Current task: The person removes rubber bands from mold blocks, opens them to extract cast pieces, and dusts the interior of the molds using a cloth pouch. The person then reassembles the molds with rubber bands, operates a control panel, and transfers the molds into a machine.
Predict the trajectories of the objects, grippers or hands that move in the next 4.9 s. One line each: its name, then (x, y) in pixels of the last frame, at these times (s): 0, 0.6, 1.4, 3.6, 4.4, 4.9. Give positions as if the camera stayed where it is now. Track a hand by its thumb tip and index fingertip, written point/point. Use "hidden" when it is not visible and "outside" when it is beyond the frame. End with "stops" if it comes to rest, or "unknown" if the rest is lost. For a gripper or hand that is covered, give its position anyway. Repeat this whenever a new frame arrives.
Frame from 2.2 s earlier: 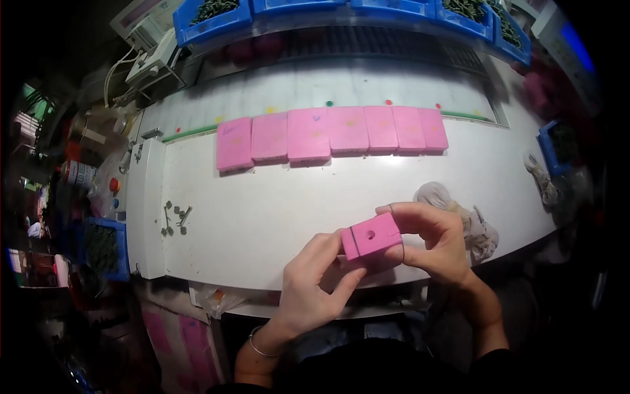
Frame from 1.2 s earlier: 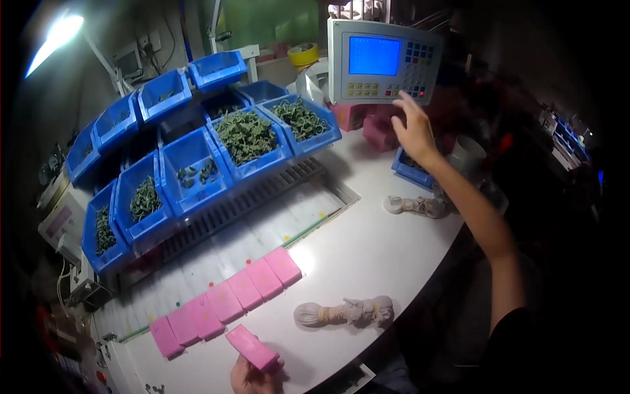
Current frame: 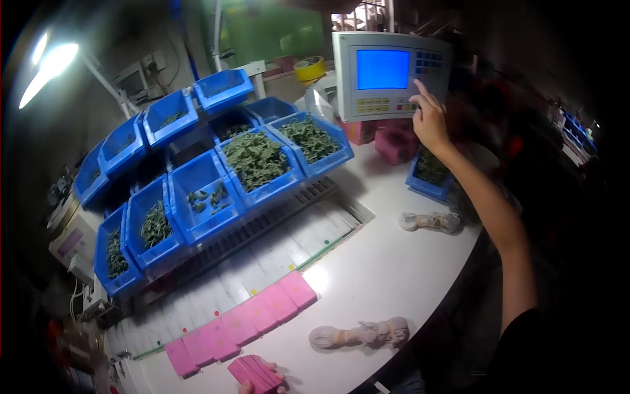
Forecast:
thick pink mold block: (255, 373) (113, 343) (117, 319) hidden hidden hidden
pink mold block: (297, 290) (297, 290) (297, 290) (297, 290) (298, 322) (275, 378)
left hand: (241, 379)/(254, 361) (120, 345)/(113, 338) (124, 321)/(108, 319) unknown
right hand: (419, 109)/(414, 103) (403, 120)/(398, 111) (362, 228)/(354, 225) unknown

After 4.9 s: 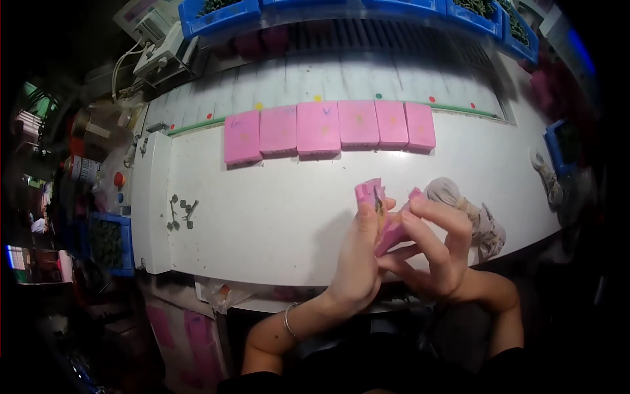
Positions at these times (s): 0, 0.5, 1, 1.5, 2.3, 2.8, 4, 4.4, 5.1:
pink mold block: (384, 214) (375, 240) (372, 239) (355, 270) (381, 263) (381, 263) (376, 239) (404, 258) (388, 241)
cloth dusting pouch: (471, 214) (471, 214) (471, 214) (471, 214) (471, 214) (471, 214) (471, 214) (471, 214) (437, 219)
green leaf-shaped cast piece: (378, 203) (370, 215) (369, 222) (412, 214) (389, 220) (386, 236) outside hidden hidden
left hand: (364, 200)/(397, 201) (345, 190)/(392, 213) (347, 188)/(389, 219) (333, 194)/(391, 219) (395, 235)/(398, 225) (374, 237)/(392, 217) (347, 185)/(382, 186) (358, 211)/(408, 170) (365, 193)/(394, 188)
right hand: (393, 252)/(407, 215) (389, 200)/(381, 181) (385, 205)/(387, 201) (431, 205)/(428, 200) (416, 249)/(414, 220) (416, 249)/(418, 251) outside (445, 216)/(429, 211) (450, 241)/(434, 201)

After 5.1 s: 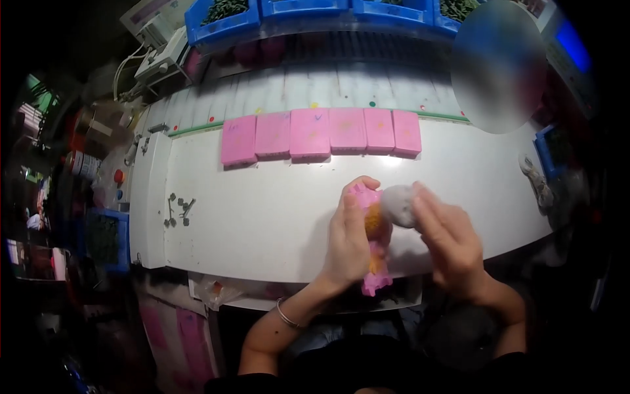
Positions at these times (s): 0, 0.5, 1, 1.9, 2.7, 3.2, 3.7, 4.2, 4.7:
pink mold block: (374, 239) (367, 242) (364, 242) (370, 221) (403, 228) (381, 226) (321, 198) (163, 98) hidden
cloth dusting pouch: (421, 219) (411, 218) (399, 226) (420, 224) (444, 228) stops
left hand: (350, 191)/(378, 188) (335, 189)/(374, 187) (320, 183)/(365, 181) (350, 201)/(364, 181) (412, 212)/(413, 200) (379, 207)/(387, 197) (296, 174)/(328, 176) (168, 101)/(165, 101) (200, 87)/(190, 81)
right hand: (433, 239)/(415, 199) (416, 246)/(387, 208) (394, 251)/(372, 227) (416, 256)/(400, 219) (524, 142)/(521, 132) unknown

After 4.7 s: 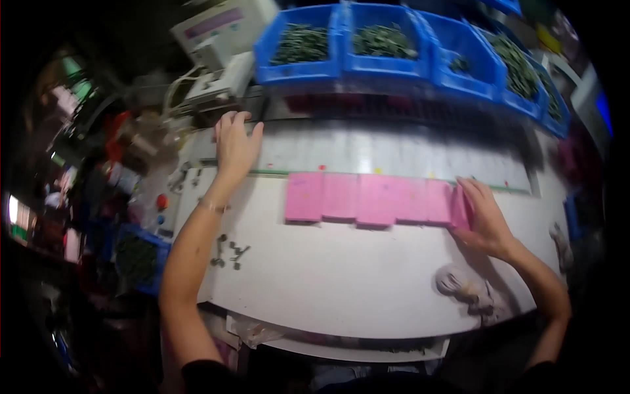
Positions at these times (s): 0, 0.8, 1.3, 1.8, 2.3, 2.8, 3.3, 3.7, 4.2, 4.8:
pink mold block: (461, 207) (440, 279) (422, 307) (422, 311) (419, 309) (422, 328) (419, 329) (413, 335) (414, 320) (421, 320)
green leaf-shaped cast piece: hidden hidden (424, 285) (430, 291) (434, 298) (426, 292) (420, 301) (426, 320) (434, 307) (519, 48)
left hand: (262, 129)/(250, 119) (455, 286)/(441, 262) (406, 266)/(439, 282) (418, 271)/(438, 290) (416, 261)/(443, 295) (437, 309)/(440, 290) (427, 305)/(434, 294) (414, 316)/(436, 308) (428, 309)/(434, 297) (428, 290)/(430, 279)
right hand: (460, 230)/(460, 182) (432, 302)/(459, 266) (444, 305)/(444, 286) (452, 274)/(444, 272) (448, 282)/(445, 286) (439, 302)/(448, 296) (435, 303)/(443, 297) (434, 331)/(433, 329) (446, 315)/(447, 298) (529, 49)/(522, 41)

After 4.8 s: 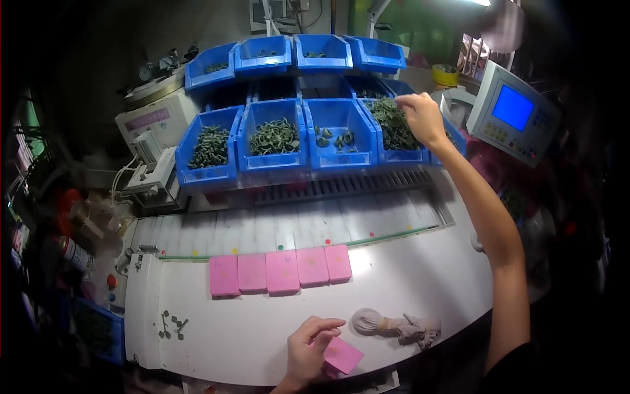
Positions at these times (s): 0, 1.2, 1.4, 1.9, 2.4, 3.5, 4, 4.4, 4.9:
pink mold block: (341, 356) (336, 350) (333, 352) (332, 351) (325, 341) (328, 337) (167, 220) (162, 214) hidden
pink mold block: (338, 263) (338, 263) (338, 263) (338, 263) (338, 263) (338, 263) (338, 263) (338, 263) (329, 308)
cloth dusting pouch: (396, 326) (387, 316) (368, 331) (365, 330) (376, 340) (389, 326) stops
left hand: (336, 331)/(340, 323) (313, 324)/(337, 314) (313, 325)/(332, 311) (302, 327)/(334, 309) (308, 318)/(322, 303) (334, 341)/(334, 309) (171, 222)/(172, 226) (172, 214)/(160, 211) (325, 307)/(344, 307)
right hand: (405, 103)/(399, 98) (392, 338)/(368, 315) (378, 347)/(346, 331) (367, 351)/(341, 333) (372, 357)/(345, 347) (339, 342)/(333, 327) (349, 285)/(337, 253) (353, 279)/(339, 244) (332, 335)/(327, 293)

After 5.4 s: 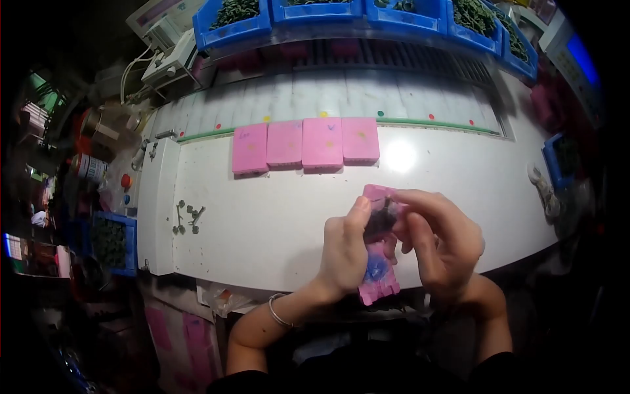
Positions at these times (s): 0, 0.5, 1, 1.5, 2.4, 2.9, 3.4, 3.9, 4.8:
pink mold block: (380, 244) (372, 248) (387, 279) (368, 273) (368, 259) (395, 256) (366, 237) (369, 236) (364, 231)
cloth dusting pouch: (438, 237) (438, 237) (438, 237) (438, 237) (438, 237) (434, 226) (430, 214) (409, 225) (402, 245)
green leaf-shaped cast piece: (380, 220) (379, 241) (379, 236) (375, 244) outside hidden hidden hidden hidden
left hand: (356, 192)/(398, 216) (350, 196)/(389, 229) (396, 248)/(400, 226) (370, 246)/(384, 231) (347, 203)/(376, 215) (360, 194)/(410, 221) (344, 190)/(385, 211) (348, 190)/(383, 199) (345, 201)/(370, 189)
right hand: (404, 222)/(400, 203) (393, 230)/(391, 223) (406, 242)/(410, 231) (404, 296)/(411, 294) outside (429, 248)/(409, 233) (433, 247)/(416, 212) (405, 253)/(383, 226) (411, 274)/(380, 243)

